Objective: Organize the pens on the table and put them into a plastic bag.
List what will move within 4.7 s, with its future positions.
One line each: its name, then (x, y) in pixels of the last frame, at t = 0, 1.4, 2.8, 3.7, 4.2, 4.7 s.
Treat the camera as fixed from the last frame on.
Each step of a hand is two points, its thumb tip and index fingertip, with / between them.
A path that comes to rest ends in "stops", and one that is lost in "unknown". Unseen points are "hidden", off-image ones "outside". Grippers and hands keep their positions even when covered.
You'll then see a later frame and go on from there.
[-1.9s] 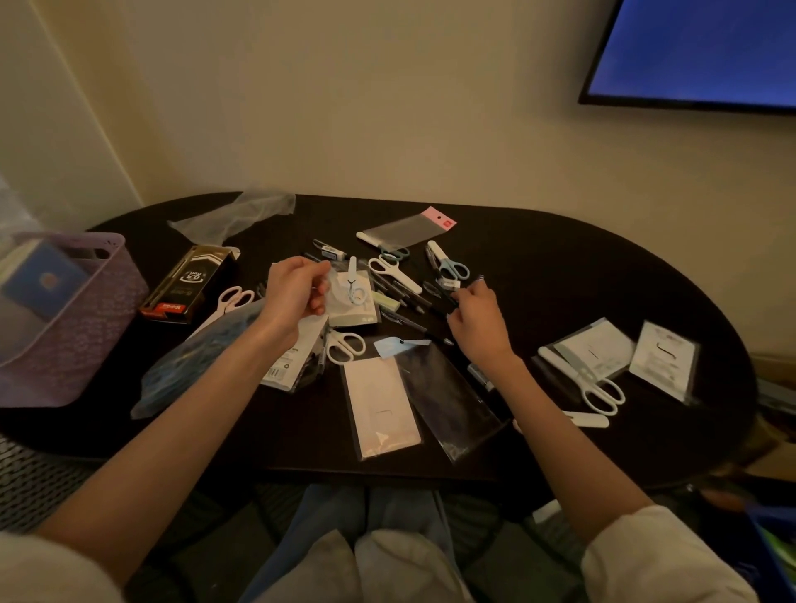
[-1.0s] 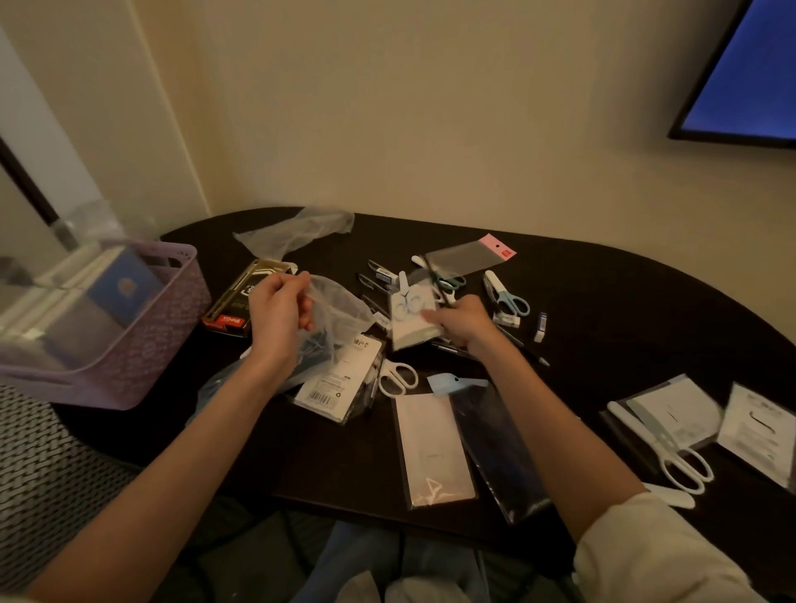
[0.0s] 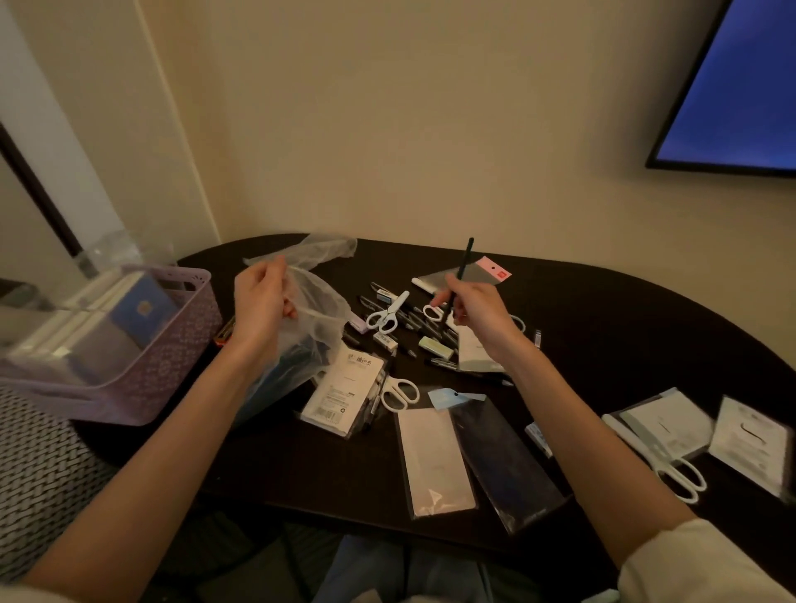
translucent plastic bag of pencils: (294, 342) (237, 337) (233, 322) (215, 323) (212, 304) (219, 306)
dark green pencil: (460, 274) (295, 240) hidden hidden hidden hidden
left hand: (283, 256)/(294, 272) (243, 203)/(242, 235) (230, 256)/(214, 244) (233, 246)/(227, 232) (170, 213)/(172, 207) (181, 250)/(187, 251)
right hand: (447, 276)/(432, 301) (289, 234)/(289, 241) (257, 250)/(240, 260) (207, 215)/(185, 238) (241, 249)/(241, 250) (230, 239)/(230, 240)

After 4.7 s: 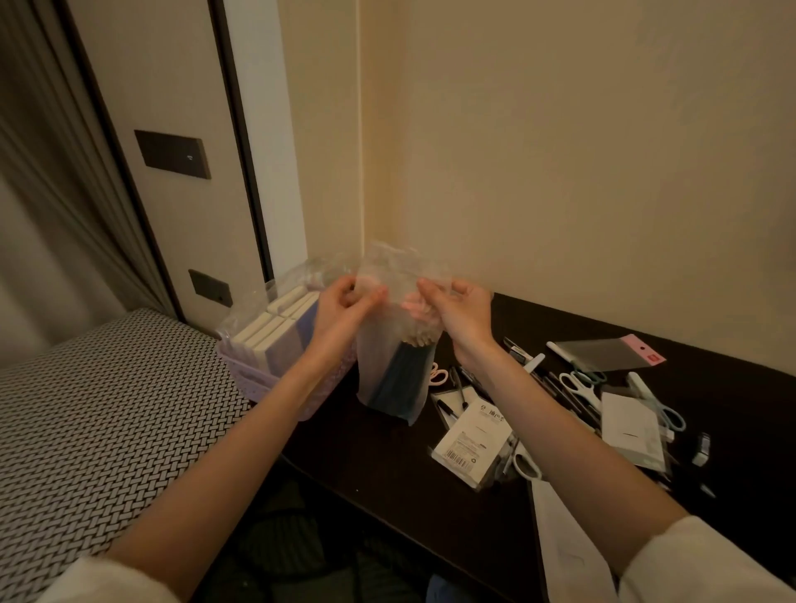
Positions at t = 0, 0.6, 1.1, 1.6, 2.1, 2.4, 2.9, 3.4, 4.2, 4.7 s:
translucent plastic bag of pencils: (398, 338) (396, 350) (395, 348) (400, 348) (406, 361) (405, 362) (404, 377) (403, 381) (369, 343) (365, 302)
left hand: (381, 286)/(383, 288) (359, 293)/(366, 316) (363, 291)/(357, 277) (398, 298)/(392, 268) (400, 296)/(390, 298) (395, 286)/(394, 305) (388, 304)/(388, 288) (394, 339)/(392, 326) (360, 279)/(364, 287) (334, 228)/(343, 255)
right hand: (421, 284)/(419, 284) (441, 316)/(431, 335) (428, 311)/(430, 301) (431, 312)/(431, 282) (437, 317)/(436, 319) (442, 305)/(438, 320) (435, 327)/(443, 312) (435, 310)/(433, 317) (406, 300)/(402, 290) (385, 281)/(369, 277)

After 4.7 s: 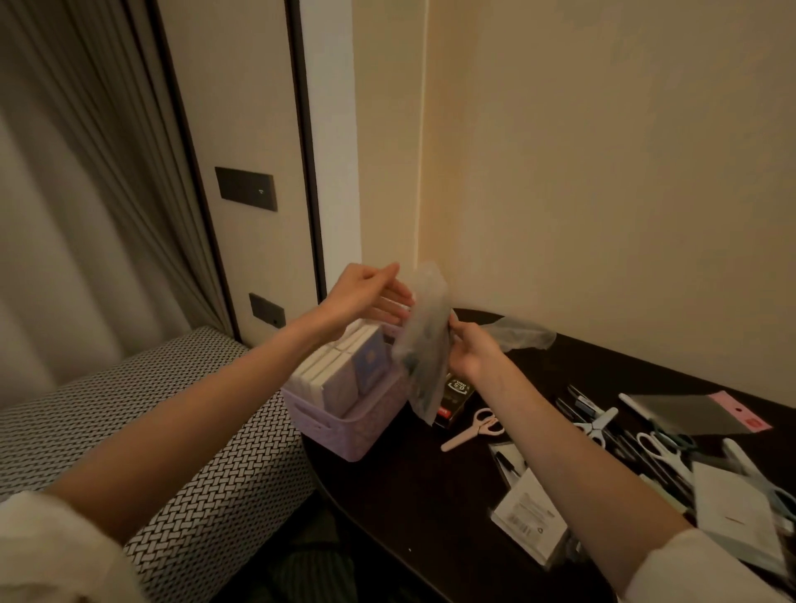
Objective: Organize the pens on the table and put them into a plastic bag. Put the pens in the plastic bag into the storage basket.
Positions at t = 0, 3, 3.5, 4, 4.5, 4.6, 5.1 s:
translucent plastic bag of pencils: (424, 342) (365, 396) (362, 404) (367, 400) hidden hidden hidden
left hand: (400, 268)/(407, 295) (372, 349)/(368, 320) (355, 316)/(367, 323) (367, 323)/(377, 319) (429, 338)/(426, 332) (445, 348)/(447, 341) (477, 392)/(458, 361)
right hand: (445, 321)/(430, 317) (374, 339)/(370, 333) (376, 383)/(372, 372) (418, 340)/(416, 338) (540, 358)/(535, 357) (553, 373)/(549, 362) (587, 417)/(583, 395)

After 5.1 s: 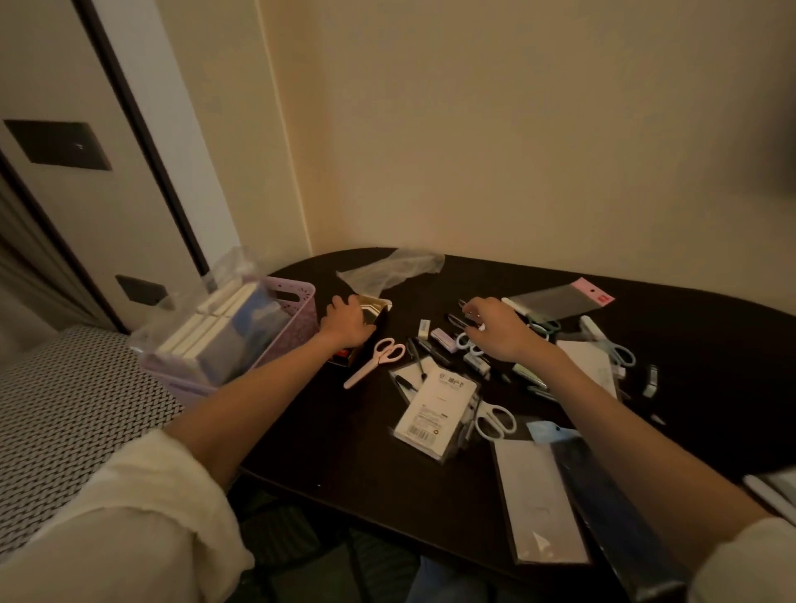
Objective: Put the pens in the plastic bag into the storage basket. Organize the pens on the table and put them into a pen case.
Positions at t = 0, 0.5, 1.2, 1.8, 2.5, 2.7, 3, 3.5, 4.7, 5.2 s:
black and gold pen box: (358, 327) (361, 322) (344, 356) (349, 347) (353, 345) (351, 344) (355, 340) (356, 340) (394, 338) (416, 338)
wrapped white pack with barcode: (435, 412) (435, 412) (435, 412) (448, 380) (463, 405) stops
bunch of black gel pens: hidden hidden hidden (437, 318) (413, 345) (420, 340) (452, 281) (435, 329) (505, 296) (486, 272)
left hand: (374, 326)/(353, 299) (373, 333)/(352, 296) (368, 354)/(336, 310) (370, 342)/(336, 303) (374, 340)/(342, 298) (374, 339)/(341, 298) (380, 335)/(345, 292) (379, 336)/(344, 293) (407, 366)/(384, 305) (430, 370)/(409, 303)
right hand: (467, 324)/(464, 305) (492, 346)/(488, 326) (401, 379)/(408, 366) (433, 309)/(430, 314) (413, 355)/(418, 348) (410, 339)/(417, 338) (446, 285)/(447, 283) (430, 337)/(435, 335) (498, 282)/(493, 277) (480, 255)/(466, 251)

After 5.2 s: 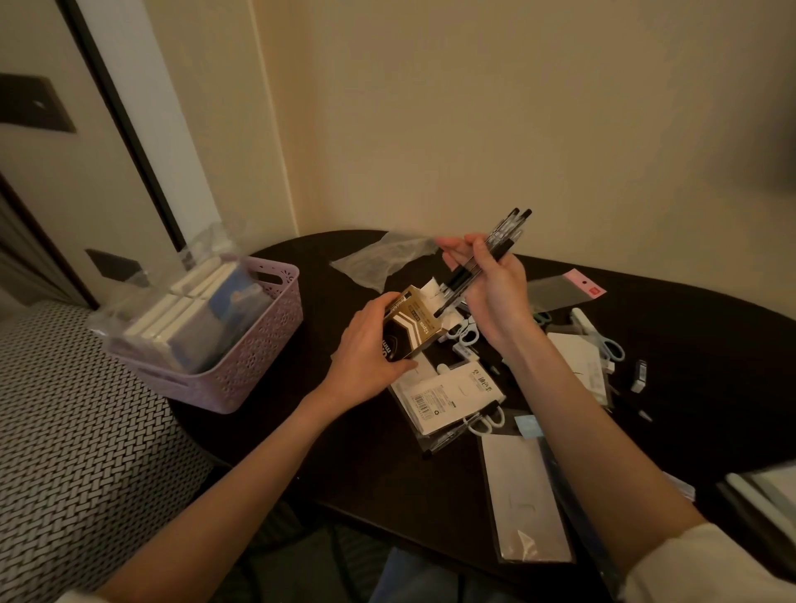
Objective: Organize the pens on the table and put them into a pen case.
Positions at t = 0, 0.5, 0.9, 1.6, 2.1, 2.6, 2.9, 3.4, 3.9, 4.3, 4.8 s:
black and gold pen box: (404, 327) (406, 322) (404, 318) (408, 319) (411, 318) (397, 315) (395, 318) (395, 305) (389, 296) (390, 276) (391, 278)
bunch of black gel pens: (481, 260) (465, 271) (449, 285) (460, 289) (472, 284) (470, 272) (450, 306) (434, 259) hidden hidden hidden
bunch of black gel pens: hidden hidden hidden hidden hidden hidden hidden hidden (462, 299) (459, 297) (444, 269)
left hand: (418, 361)/(399, 290) (423, 356)/(399, 287) (423, 351)/(399, 284) (425, 355)/(402, 287) (430, 354)/(409, 286) (409, 348)/(396, 282) (406, 350)/(398, 283) (411, 328)/(400, 267) (407, 312)/(387, 262) (411, 288)/(387, 242) (412, 293)/(387, 247)
right hand: (475, 241)/(460, 237) (452, 265)/(435, 268) (428, 288)/(417, 293) (439, 290)/(416, 283) (454, 279)/(434, 292) (474, 265)/(475, 276) (460, 306)/(445, 298) (419, 273)/(420, 261) (477, 290)/(472, 285) (456, 294)/(462, 292) (437, 275)/(439, 272)

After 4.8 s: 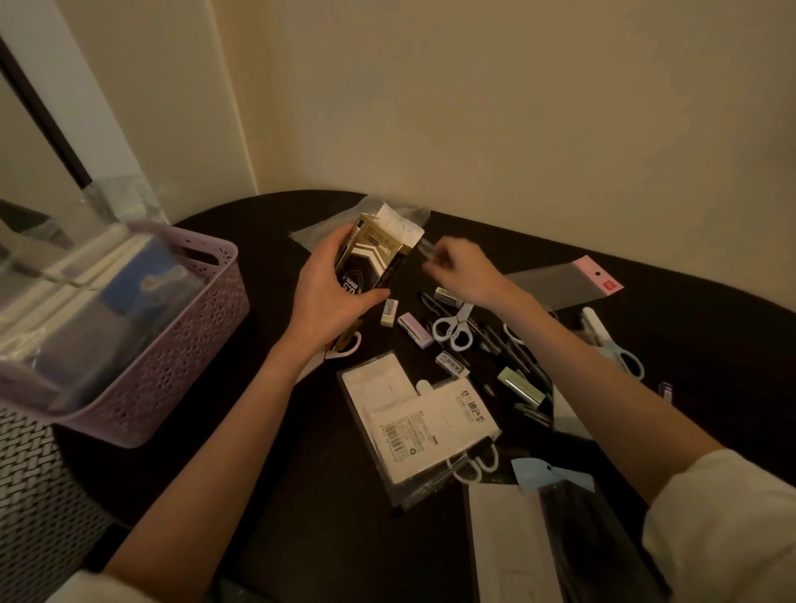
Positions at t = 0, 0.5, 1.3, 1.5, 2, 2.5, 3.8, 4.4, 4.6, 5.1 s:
black and gold pen box: (363, 267) (352, 280) (339, 282) (336, 286) (337, 293) (353, 317) (381, 345) (388, 336) (391, 338) (388, 345)
bunch of black gel pens: (434, 255) (455, 276) (445, 316) (443, 318) (468, 289) (517, 245) (456, 257) (454, 267) (444, 281) (417, 320)
left hand: (391, 289)/(359, 225) (378, 302)/(347, 234) (368, 309)/(334, 231) (364, 315)/(330, 234) (366, 322)/(335, 241) (377, 356)/(350, 267) (402, 384)/(382, 276) (416, 379)/(394, 262) (410, 383)/(394, 264) (403, 392)/(393, 276)
right hand: (425, 262)/(428, 257) (442, 282)/(450, 283) (438, 339)/(448, 317) (438, 339)/(447, 316) (453, 285)/(456, 292) (513, 210)/(497, 203) (432, 244)/(442, 234) (430, 253)/(447, 257) (415, 284)/(422, 276) (428, 305)/(422, 293)

